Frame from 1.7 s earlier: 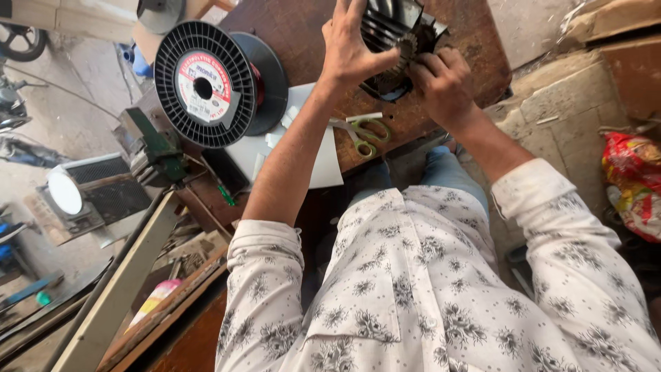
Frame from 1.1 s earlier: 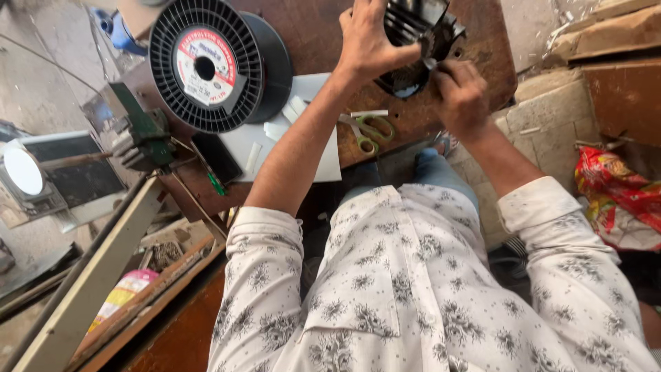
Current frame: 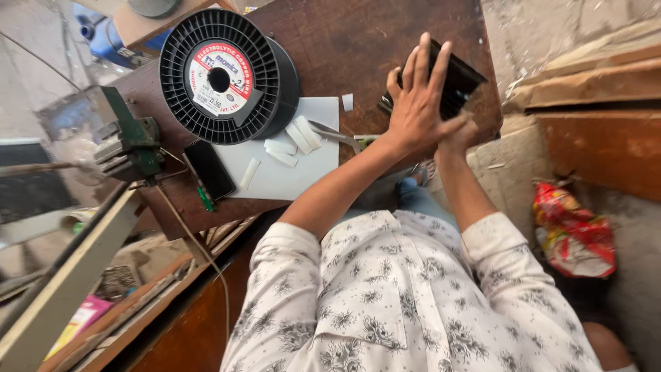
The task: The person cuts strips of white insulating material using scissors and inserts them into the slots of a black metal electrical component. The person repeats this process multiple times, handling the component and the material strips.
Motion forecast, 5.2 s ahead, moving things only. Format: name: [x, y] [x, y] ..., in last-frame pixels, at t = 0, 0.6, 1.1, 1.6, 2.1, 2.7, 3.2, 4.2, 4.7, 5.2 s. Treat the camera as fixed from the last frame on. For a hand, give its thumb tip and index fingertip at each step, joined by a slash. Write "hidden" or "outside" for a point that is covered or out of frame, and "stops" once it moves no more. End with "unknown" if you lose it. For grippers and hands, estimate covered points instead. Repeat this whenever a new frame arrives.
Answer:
black finned motor stator housing: [439, 83] [438, 86] [422, 75] [446, 91] [453, 65] stops
white insulating strip: hidden hidden hidden hidden hidden hidden hidden [348, 136] [405, 137] [429, 121]
left hand: [460, 111]/[443, 43] [426, 81]/[436, 75] [437, 70]/[435, 70] [452, 77]/[450, 75] [314, 154]/[323, 135] [318, 128]/[320, 122] [308, 105]/[294, 116] [351, 142]/[347, 122] [400, 140]/[411, 135] [421, 126]/[425, 103]
right hand: [460, 108]/[452, 96] [487, 106]/[480, 98] [489, 93]/[474, 86] [503, 100]/[489, 90] [454, 172]/[455, 166] [353, 143]/[357, 124] [380, 143]/[383, 131] [355, 148]/[362, 133] [406, 150]/[402, 140] [434, 127]/[432, 125]

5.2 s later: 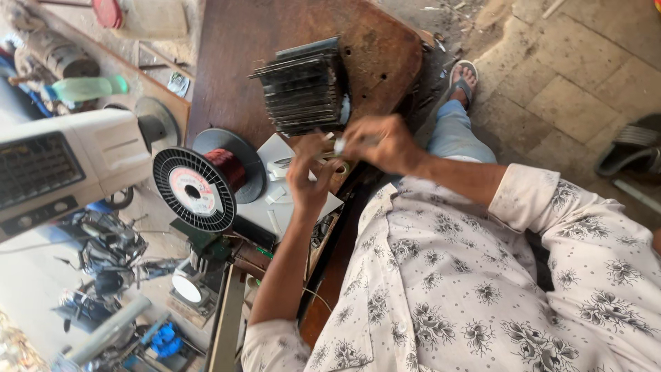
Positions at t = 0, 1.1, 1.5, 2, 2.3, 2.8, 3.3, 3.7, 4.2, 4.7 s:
black finned motor stator housing: [303, 89] [297, 100] [283, 101] [299, 98] [291, 102] [292, 100] [328, 84] [342, 63] [330, 65] [330, 66]
white insulating strip: [340, 146] hidden hidden [337, 97] [328, 96] hidden hidden hidden hidden hidden
left hand: [336, 155]/[321, 137] [325, 66]/[311, 67] [320, 66]/[306, 63] [279, 105]/[283, 101] [263, 95]/[273, 95] [272, 106]/[279, 106] [320, 96]/[317, 86] [342, 66]/[343, 58] [338, 59]/[343, 53] [339, 53]/[340, 53]
right hand: [346, 149]/[348, 143] [332, 100]/[338, 101] [336, 108]/[334, 106] [354, 107]/[345, 101] [341, 101]/[334, 95] [340, 109]/[334, 101] [376, 56]/[370, 56] [392, 27]/[382, 28] [378, 37]/[374, 36] [382, 34]/[380, 29]

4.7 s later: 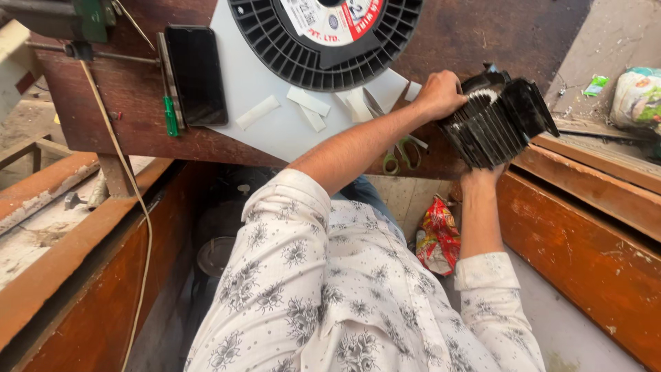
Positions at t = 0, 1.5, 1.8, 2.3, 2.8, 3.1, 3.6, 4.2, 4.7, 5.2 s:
black finned motor stator housing: [496, 119] [543, 138] [543, 138] [543, 138] [543, 138] [518, 101] [517, 110] [492, 115] [483, 116] [469, 120]
white insulating strip: [313, 118] [313, 118] [334, 119] [371, 122] [423, 125] [450, 127] [415, 102] [421, 107] [421, 113] [427, 122]
left hand: [461, 97]/[456, 96] [301, 105]/[309, 89] [310, 102]/[316, 94] [377, 136]/[386, 115] [421, 152]/[432, 141] [547, 80]/[530, 50] [520, 53]/[498, 47] [511, 62]/[487, 55] [510, 69]/[486, 59] [507, 70]/[482, 59]
right hand: [493, 136]/[490, 130] [515, 173]/[519, 168] [461, 181]/[467, 170] [404, 173]/[417, 160] [494, 201]/[441, 163] [466, 145]/[468, 141] [440, 126]/[449, 123] [443, 127]/[449, 123] [437, 125]/[443, 130] [441, 141]/[450, 134]

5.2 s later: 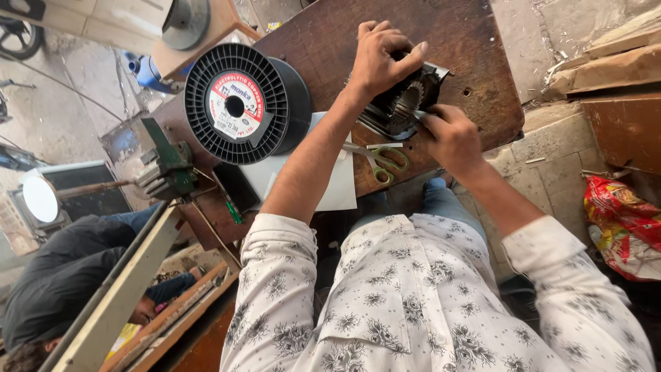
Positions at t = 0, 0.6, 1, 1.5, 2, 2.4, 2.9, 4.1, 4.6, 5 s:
black finned motor stator housing: [401, 98] [401, 102] [425, 116] [503, 98] [498, 109] [502, 114] [505, 103] [432, 66] [432, 66] [438, 74]
white insulating strip: [310, 168] [310, 168] [310, 168] [310, 168] [310, 168] [310, 168] [310, 168] [406, 139] [437, 126] [427, 106]
left hand: [424, 43]/[410, 48] [431, 62]/[413, 63] [493, 95]/[463, 87] [445, 99]/[449, 96] [446, 103]/[447, 106] [453, 103]/[446, 104] [421, 115]/[414, 109] [406, 141]/[409, 134] [437, 121]/[439, 118] [465, 37]/[458, 38]
right hand: [423, 122]/[424, 113] [415, 129]/[416, 122] [443, 128]/[444, 122] [517, 120]/[499, 111] [507, 120]/[492, 117] [505, 118]/[486, 113] [519, 135]/[511, 123] [413, 148]/[412, 141] [445, 131]/[446, 129] [433, 106]/[438, 106]

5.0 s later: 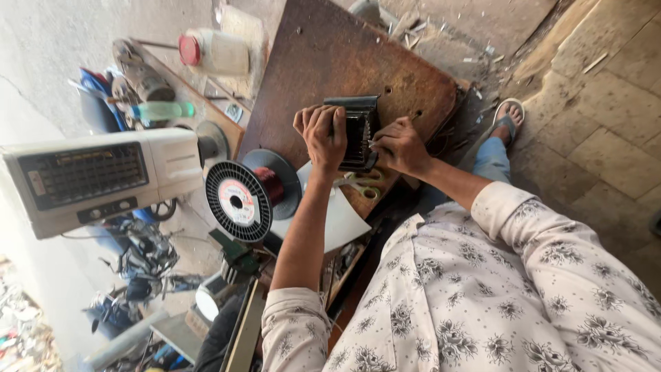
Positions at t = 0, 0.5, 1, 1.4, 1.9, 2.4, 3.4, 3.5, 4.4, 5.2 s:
black finned motor stator housing: [349, 132] [352, 131] [350, 129] [349, 127] [338, 136] [334, 134] [363, 125] [363, 121] [364, 139] [364, 139]
white insulating strip: hidden hidden hidden hidden hidden hidden hidden hidden [335, 207] [351, 215]
left hand: [339, 105]/[338, 105] [348, 109]/[345, 110] [346, 105]/[344, 107] [326, 110]/[323, 102] [325, 140]/[330, 139] [321, 133]/[328, 132] [346, 119]/[347, 127] [349, 116]/[351, 123] [337, 260]/[336, 255] [347, 220]/[346, 213]
right hand: [373, 147]/[377, 144] [375, 153]/[376, 150] [367, 146]/[373, 144] [371, 150]/[373, 145] [374, 152]/[375, 147] [372, 147]/[372, 142] [388, 118]/[378, 124] [388, 121]/[381, 126] [341, 212]/[342, 202] [353, 222]/[352, 212]

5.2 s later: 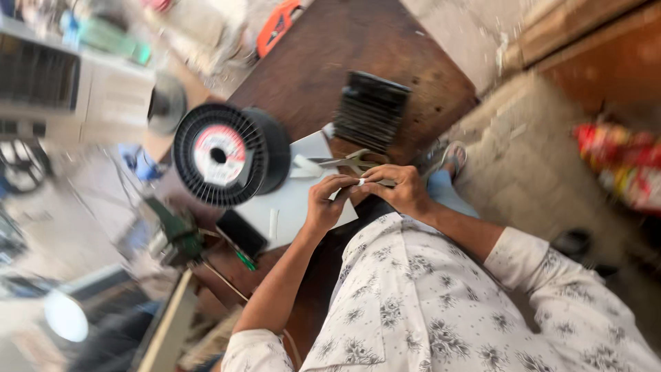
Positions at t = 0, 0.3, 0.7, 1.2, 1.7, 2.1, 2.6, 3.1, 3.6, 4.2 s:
black finned motor stator housing: [370, 112] [370, 112] [370, 112] [370, 112] [383, 115] [375, 105] [368, 117] [365, 113] [381, 109] [393, 94]
white insulating strip: [362, 182] [401, 157] [407, 135] [405, 139] [403, 144] [401, 132] [400, 136] hidden hidden hidden
left hand: [355, 188]/[356, 180] [384, 174]/[381, 153] [346, 154]/[333, 141] [344, 155]/[332, 144] [364, 112]/[354, 112] [357, 113]/[347, 119] [337, 106]/[342, 114] [341, 116]/[343, 118] [363, 116]/[362, 123] [370, 101]/[374, 111]
right hand: [365, 189]/[365, 179] [404, 162]/[407, 161] [410, 137]/[415, 137] [402, 139]/[407, 139] [403, 147]/[406, 139] [406, 149]/[409, 143] [403, 145]/[405, 142] [398, 133]/[399, 131] [412, 109]/[404, 109] [413, 94]/[408, 102]

